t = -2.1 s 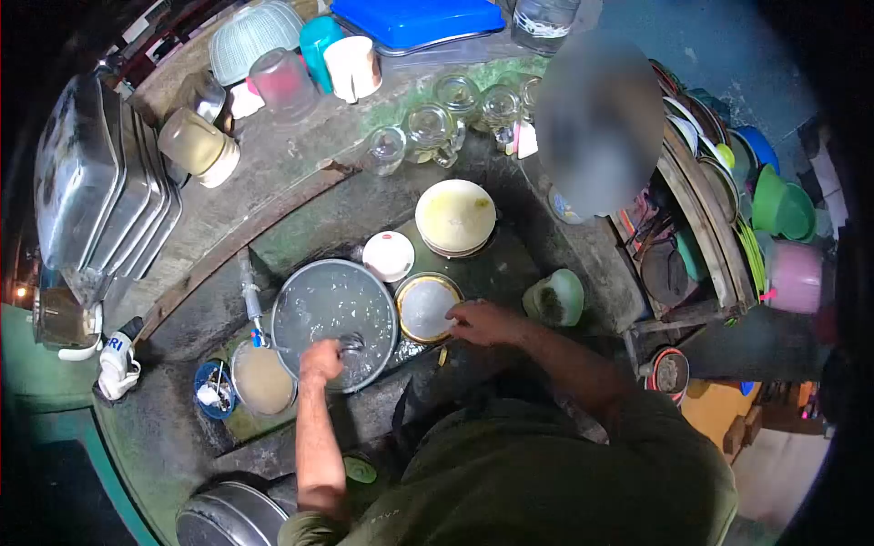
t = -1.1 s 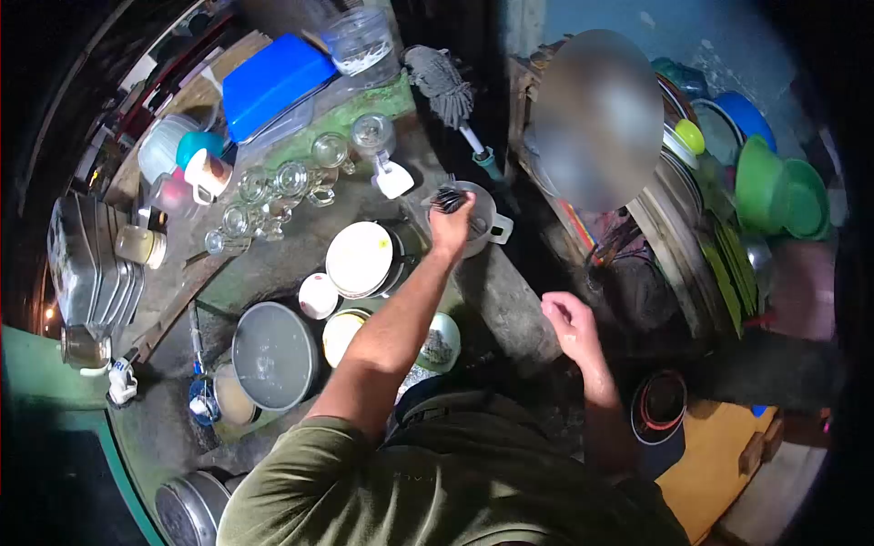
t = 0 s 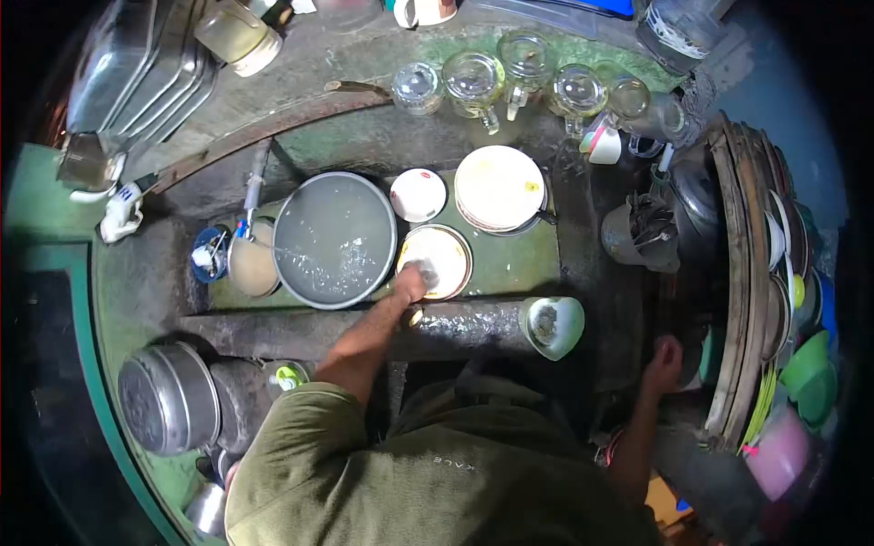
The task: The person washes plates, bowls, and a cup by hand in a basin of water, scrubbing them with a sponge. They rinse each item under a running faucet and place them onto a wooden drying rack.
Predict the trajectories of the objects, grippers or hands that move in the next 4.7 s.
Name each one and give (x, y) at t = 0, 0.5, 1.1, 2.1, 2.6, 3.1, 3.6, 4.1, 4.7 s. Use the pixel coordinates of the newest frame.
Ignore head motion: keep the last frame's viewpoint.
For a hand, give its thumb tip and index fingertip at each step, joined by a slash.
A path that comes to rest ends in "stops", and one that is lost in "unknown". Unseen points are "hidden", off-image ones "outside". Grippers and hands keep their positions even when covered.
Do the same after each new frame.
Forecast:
white plate with orange patterned rim: (434, 259) (440, 267) (438, 262) (311, 228) (330, 266) (414, 296) (382, 286) (408, 290) (436, 288)
gray scrubbing sponge: (545, 324) (545, 324) (545, 324) (545, 324) (548, 307) (501, 305) (405, 287) (375, 280) hidden
left hand: (430, 280)/(423, 262) (426, 245)/(417, 230) (468, 285)/(472, 265) (294, 251)/(293, 219) (323, 284)/(304, 257) (373, 293)/(380, 269) (341, 280)/(361, 255) (357, 282)/(372, 258) (380, 281)/(385, 256)
right hand: (666, 340)/(665, 336) (588, 466)/(585, 468) (603, 399)/(600, 400) (576, 353)/(577, 347) (534, 321)/(547, 302) (489, 313)/(509, 287) (401, 301)/(405, 254) (388, 289)/(390, 252) (485, 291)/(466, 264)

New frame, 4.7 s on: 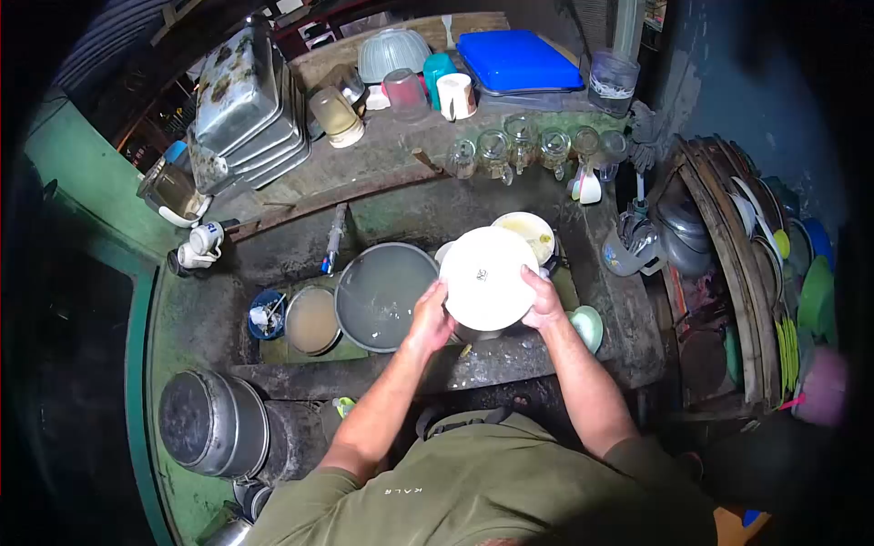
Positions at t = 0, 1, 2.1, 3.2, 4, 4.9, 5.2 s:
white plate with orange patterned rim: (488, 278) (454, 281) (646, 332) (639, 328) stops
beige plate with brown rim: hidden hidden (478, 312) (485, 297) (469, 286) (463, 293) (452, 280)
gray scrubbing sponge: hidden (446, 287) hidden (538, 292) (454, 278) (474, 275) (467, 296)
left hand: (446, 283)/(446, 274) (430, 291)/(443, 279) (464, 326)/(454, 318) (467, 300)/(461, 282) (418, 283)/(435, 281) (423, 298)/(434, 291) (431, 296)/(423, 277)
right hand: (521, 269)/(505, 259) (441, 286)/(439, 273) (660, 347)/(659, 344) (532, 295)/(535, 281) (445, 292)/(436, 266) (469, 275)/(469, 247) (460, 297)/(461, 271)

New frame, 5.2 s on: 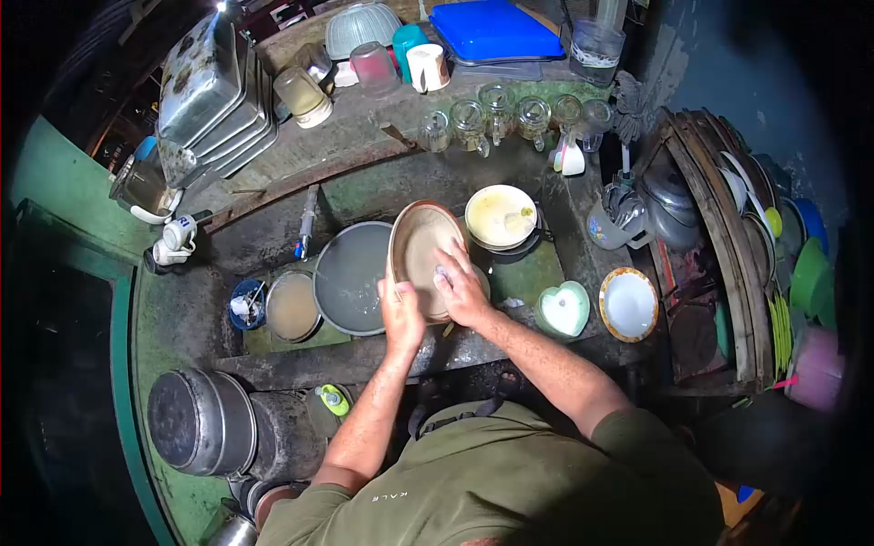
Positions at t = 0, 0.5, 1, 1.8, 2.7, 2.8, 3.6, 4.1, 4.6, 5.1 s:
beige plate with brown rim: (427, 259) (451, 271) (446, 278) (457, 252) (635, 310) (636, 308) (628, 302) stops
cream plate: hidden hidden hidden hidden (463, 284) (463, 284) (470, 286) (481, 279) (427, 259) (360, 267)
gray scrubbing sponge: (444, 276) (457, 250) (470, 223) (461, 297) hidden hidden hidden hidden hidden (630, 332)
left hand: (404, 278)/(396, 258) (398, 267)/(421, 258) (419, 282)/(425, 269) (404, 264)/(427, 252) (475, 297)/(470, 293) (453, 303)/(441, 302) (445, 301)/(432, 301) (450, 281)/(443, 272) (407, 291)/(399, 273) (359, 292)/(352, 281)
right hand: (437, 277)/(437, 250) (492, 258)/(479, 248) (456, 227)/(451, 220) (458, 311)/(456, 302) (658, 330)/(665, 316) (663, 320)/(662, 315) (668, 330)/(675, 333) (665, 327)/(673, 328) (660, 332)/(667, 333) (617, 321)/(626, 320)

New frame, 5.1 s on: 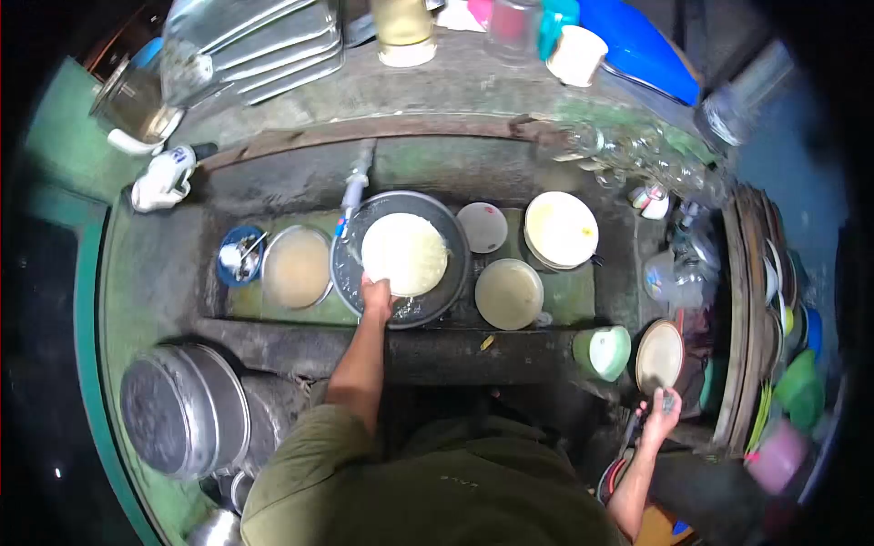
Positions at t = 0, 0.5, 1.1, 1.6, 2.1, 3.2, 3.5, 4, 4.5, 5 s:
cream plate: (404, 254) (469, 247) (574, 313) (533, 288) (518, 305) (516, 297) (522, 303) (505, 287) (530, 290) (543, 314)
gray scrubbing sponge: (668, 401) (619, 345) hidden hidden hidden (547, 327) (531, 278) (508, 241) (523, 286) (539, 338)
left hand: (392, 279)/(385, 262) (459, 261)/(443, 228) (515, 297)/(511, 286) (475, 288)/(489, 274) (453, 316)/(467, 294) (441, 333)/(476, 293) (461, 323)/(468, 294) (456, 311)/(454, 278) (469, 295)/(468, 275) (509, 320)/(519, 309)
right hand: (661, 388)/(667, 388) (621, 343)/(625, 336) (532, 312)/(534, 275) (500, 295)/(498, 252) (487, 272)/(495, 227) (555, 343)/(539, 320) (524, 274)/(526, 229) (509, 252)/(522, 213) (606, 287)/(567, 268) (532, 333)/(537, 318)

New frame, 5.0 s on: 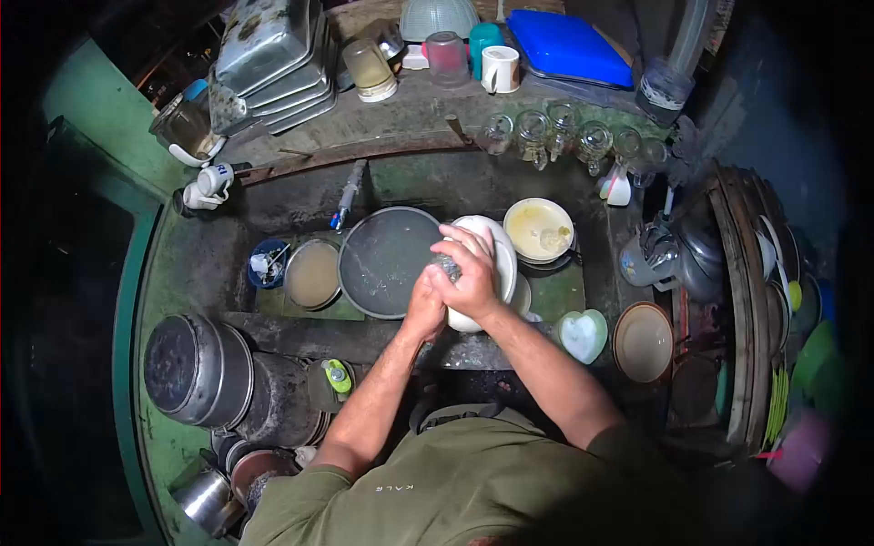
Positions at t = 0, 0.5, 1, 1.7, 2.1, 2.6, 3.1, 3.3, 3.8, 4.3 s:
cream plate: (479, 272) (448, 281) (438, 245) (583, 306) (657, 350) (651, 340) stops
cream plate: (522, 295) (522, 295) (522, 295) (522, 295) (522, 295) (502, 284) (508, 251) (482, 254) (461, 257) (440, 263)
gray scrubbing sponge: (448, 268) (452, 222) (440, 272) (593, 359) (587, 349) (581, 338) (575, 329) (571, 331) (452, 248) (425, 246)
left hand: (441, 269)/(453, 264) (426, 278)/(428, 274) (392, 256)/(402, 243) (547, 357)/(583, 346) (503, 296)/(494, 287) (474, 299)/(464, 290) (464, 274)/(468, 251) (436, 263)/(441, 262) (426, 266)/(440, 267) (400, 271)/(422, 266)
right hand: (441, 263)/(442, 250) (451, 213)/(446, 209) (427, 284)/(427, 266) (613, 327)/(598, 317) (670, 383)/(669, 380) (670, 425)/(658, 430) (572, 333)/(578, 324) (563, 336)/(566, 336) (461, 247)/(457, 219) (424, 246)/(418, 214)

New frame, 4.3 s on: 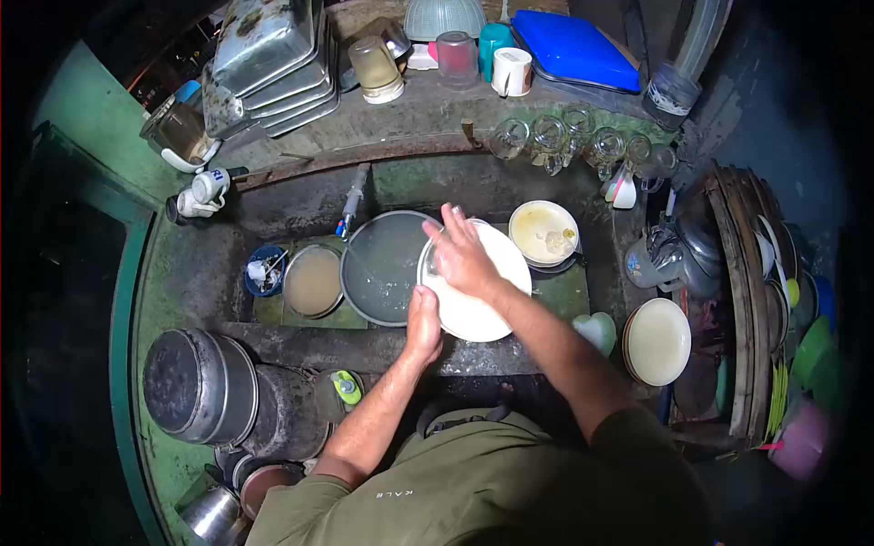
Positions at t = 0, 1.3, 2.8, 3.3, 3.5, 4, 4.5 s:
cream plate: (474, 280) (479, 258) (486, 288) (496, 257) (492, 251) (646, 336) (657, 346)
gray scrubbing sponge: (441, 255) hidden (495, 233) (539, 258) (576, 302) (648, 403) (659, 395)
left hand: (416, 282)/(436, 275) (489, 302)/(459, 263) (468, 301)/(465, 277) (472, 277)/(466, 268) (501, 286)/(494, 277) (598, 347)/(601, 338) (522, 241)/(504, 237)
right hand: (440, 255)/(433, 222) (483, 279)/(464, 267) (490, 231)/(491, 230) (545, 237)/(534, 235) (517, 271)/(510, 267) (665, 372)/(661, 360) (684, 379)/(677, 393)

